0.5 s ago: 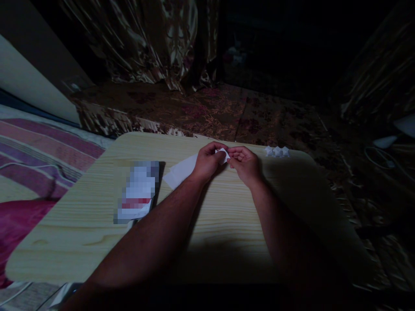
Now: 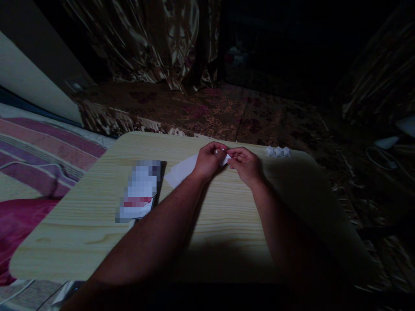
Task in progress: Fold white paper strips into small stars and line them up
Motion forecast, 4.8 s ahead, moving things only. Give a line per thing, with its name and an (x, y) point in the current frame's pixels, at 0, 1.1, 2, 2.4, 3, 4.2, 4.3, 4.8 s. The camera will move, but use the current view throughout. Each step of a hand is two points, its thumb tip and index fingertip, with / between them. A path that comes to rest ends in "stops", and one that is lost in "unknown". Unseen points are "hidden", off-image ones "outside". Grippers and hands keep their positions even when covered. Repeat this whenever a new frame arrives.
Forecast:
folded white paper piece: (226, 157) (228, 163) (231, 166) (231, 167) (231, 168) (226, 152) stops
left hand: (227, 152)/(226, 149) (231, 158)/(229, 151) (233, 162)/(231, 151) (232, 163)/(232, 152) (233, 165)/(231, 153) (231, 158)/(227, 146) stops

